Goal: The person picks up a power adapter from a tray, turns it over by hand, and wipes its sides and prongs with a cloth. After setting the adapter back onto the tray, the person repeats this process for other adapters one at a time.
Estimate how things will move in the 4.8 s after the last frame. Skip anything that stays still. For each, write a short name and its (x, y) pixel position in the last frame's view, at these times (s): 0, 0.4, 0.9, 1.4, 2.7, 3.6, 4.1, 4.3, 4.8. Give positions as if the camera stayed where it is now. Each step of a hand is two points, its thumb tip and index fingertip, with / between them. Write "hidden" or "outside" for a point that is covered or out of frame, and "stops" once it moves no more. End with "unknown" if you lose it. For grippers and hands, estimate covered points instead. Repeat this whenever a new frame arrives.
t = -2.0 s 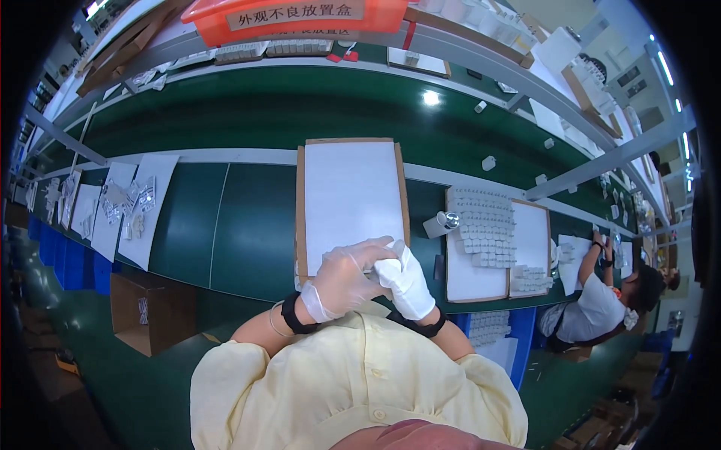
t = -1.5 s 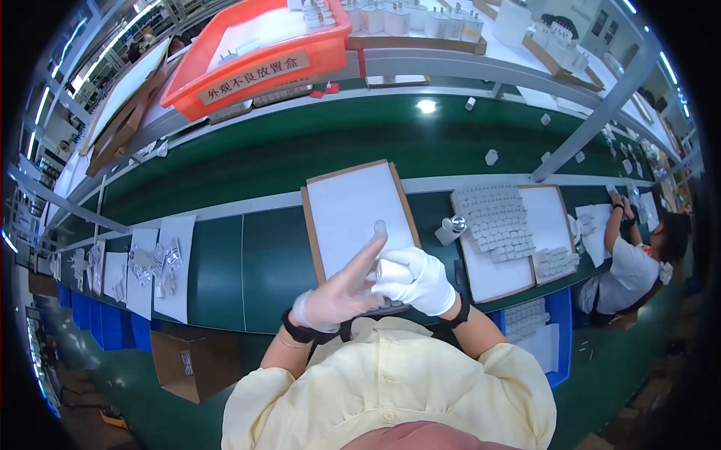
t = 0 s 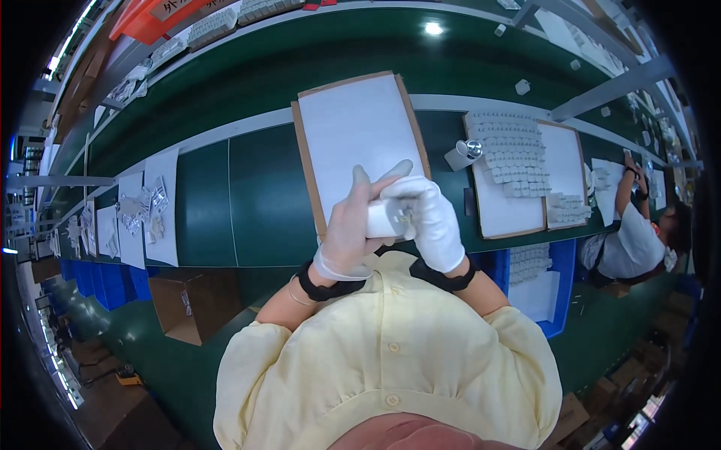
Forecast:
white power adapter: (386, 218) (381, 212) (392, 199) (389, 195) (472, 77) stops
white power adapter: hidden hidden hidden hidden (347, 204) (386, 209) (376, 221) (372, 218) (382, 229)
left hand: (392, 199)/(391, 181) (376, 186)/(398, 186) (375, 205)/(382, 177) (380, 203)/(377, 165) (295, 180)/(303, 171) (406, 226)/(362, 154) (395, 241)/(373, 163) (391, 243)/(369, 163) (373, 219)/(381, 181)
right hand: (392, 217)/(393, 194) (386, 225)/(396, 199) (394, 223)/(401, 204) (401, 204)/(408, 182) (368, 133)/(379, 124) (393, 180)/(372, 183) (369, 232)/(367, 199) (377, 233)/(373, 197) (364, 242)/(367, 213)

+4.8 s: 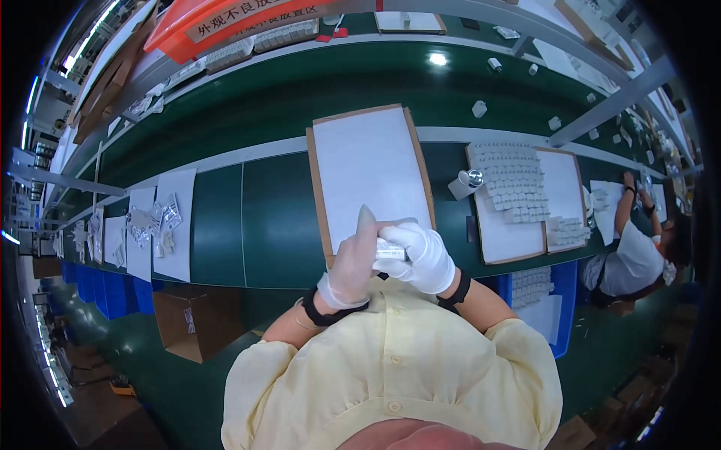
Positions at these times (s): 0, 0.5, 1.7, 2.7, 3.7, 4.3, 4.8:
white power adapter: (390, 251) (391, 258) (386, 236) (398, 225) hidden (489, 114) (489, 114)
white-lined cardboard tray: (370, 180) (370, 180) (370, 180) (370, 180) (366, 184) (296, 208) (110, 174)
left hand: (381, 242)/(389, 208) (382, 222)/(407, 229) (368, 234)/(383, 206) (388, 231)/(389, 195) (331, 230)/(324, 234) (270, 274)/(275, 270) (161, 317)/(167, 302)
right hand: (373, 263)/(376, 236) (383, 255)/(387, 241) (396, 261)/(400, 251) (394, 201)/(393, 199) (440, 114)/(443, 114) (355, 171)/(356, 128) (172, 143)/(166, 121)

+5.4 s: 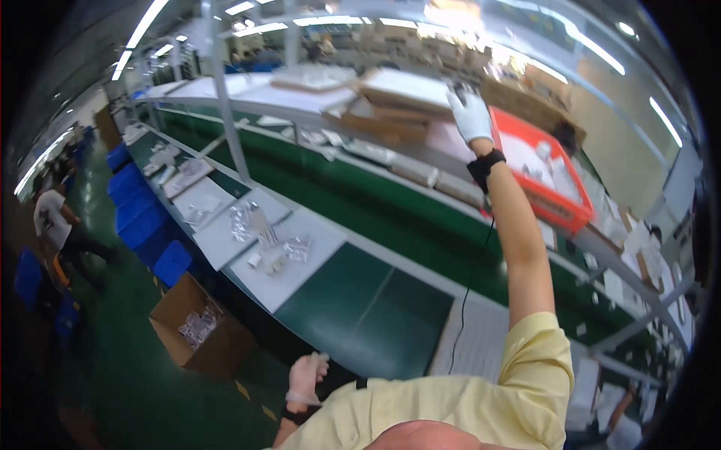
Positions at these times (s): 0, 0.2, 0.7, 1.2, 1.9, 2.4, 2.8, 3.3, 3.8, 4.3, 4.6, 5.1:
white power adapter: hidden hidden hidden hidden (490, 399) (547, 376) (547, 366) (548, 370) (541, 367) (534, 370) (529, 371) (527, 374)
left hand: (318, 352)/(327, 359) (348, 334)/(353, 339) (440, 343)/(433, 340) (437, 362)/(417, 349) (441, 375)/(418, 365) (531, 386)/(536, 356) (542, 385)/(554, 359) (537, 388)/(554, 364) (533, 353)/(535, 371) (529, 351)/(536, 371) (522, 352)/(535, 372) (520, 360)/(525, 368)
right hand: (455, 95)/(462, 96) (493, 179)/(499, 169) (500, 394)/(503, 394) (484, 397)/(490, 395) (485, 402)/(493, 395) (554, 373)/(542, 365) (546, 360)/(535, 353) (534, 376)/(536, 362) (531, 374)/(544, 361) (528, 376)/(537, 363) (522, 382)/(538, 371) (517, 385)/(523, 376)

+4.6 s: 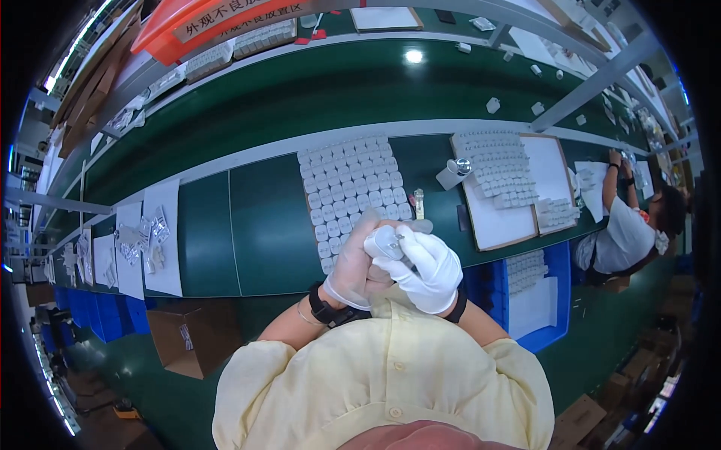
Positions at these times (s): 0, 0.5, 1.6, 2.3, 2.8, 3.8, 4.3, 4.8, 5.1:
white power adapter: (383, 243) (387, 246) (401, 88) (439, 98) stops
white power adapter: hidden hidden hidden (398, 221) (413, 242) (422, 240) (425, 246) (423, 245) (445, 231)
left hand: (372, 208)/(411, 227) (361, 231)/(391, 228) (340, 187)/(312, 160) (320, 210)/(316, 194) (365, 227)/(369, 215) (424, 264)/(428, 221) (422, 271)/(429, 228) (422, 243)/(422, 207) (408, 223)/(423, 198)
right hand: (387, 258)/(400, 237) (392, 257)/(387, 247) (401, 99)/(402, 96) (401, 162)/(409, 159) (404, 232)/(414, 220) (406, 243)/(396, 221) (416, 236)/(405, 221) (400, 254)/(416, 226) (395, 249)/(416, 213)

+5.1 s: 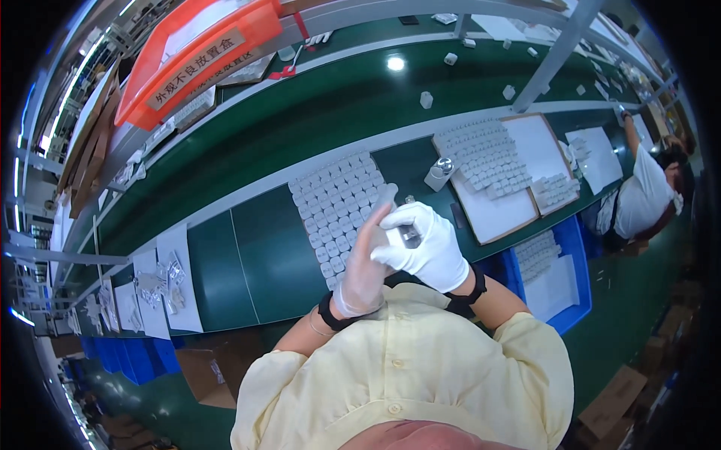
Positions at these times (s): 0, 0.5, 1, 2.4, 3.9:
white power adapter: (400, 236) (372, 250) (354, 243) (397, 102) (414, 100)
left hand: (378, 234)/(395, 207) (354, 221)/(381, 228) (341, 232)/(355, 225) (307, 234)/(296, 220) (419, 261)/(405, 215)
right hand: (374, 260)/(388, 223) (377, 270)/(379, 242) (378, 285)/(375, 269) (400, 110)/(401, 104) (416, 232)/(393, 228)

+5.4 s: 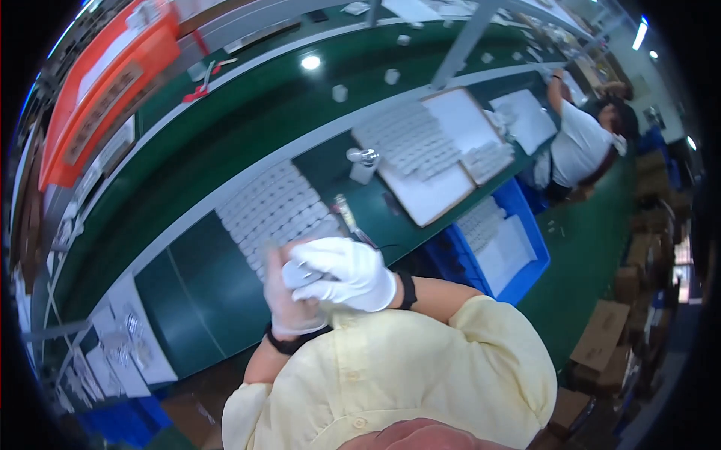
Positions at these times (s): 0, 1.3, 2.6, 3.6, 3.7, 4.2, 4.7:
white power adapter: (300, 273) (295, 267) (270, 155) (321, 106) stops
white power adapter: hidden hidden hidden (342, 242) (342, 242) (338, 240) (322, 247)
left hand: (266, 247)/(306, 236) (278, 273)/(289, 249) (245, 216)/(231, 205) (274, 254)/(279, 248) (281, 257)/(286, 248) (320, 253)/(317, 238) (349, 246)/(328, 220)
right hand: (308, 287)/(303, 252) (325, 303)/(318, 289) (270, 152)/(272, 148) (333, 250)/(344, 240) (331, 248)/(341, 238) (333, 250)/(342, 239) (340, 231)/(330, 223)

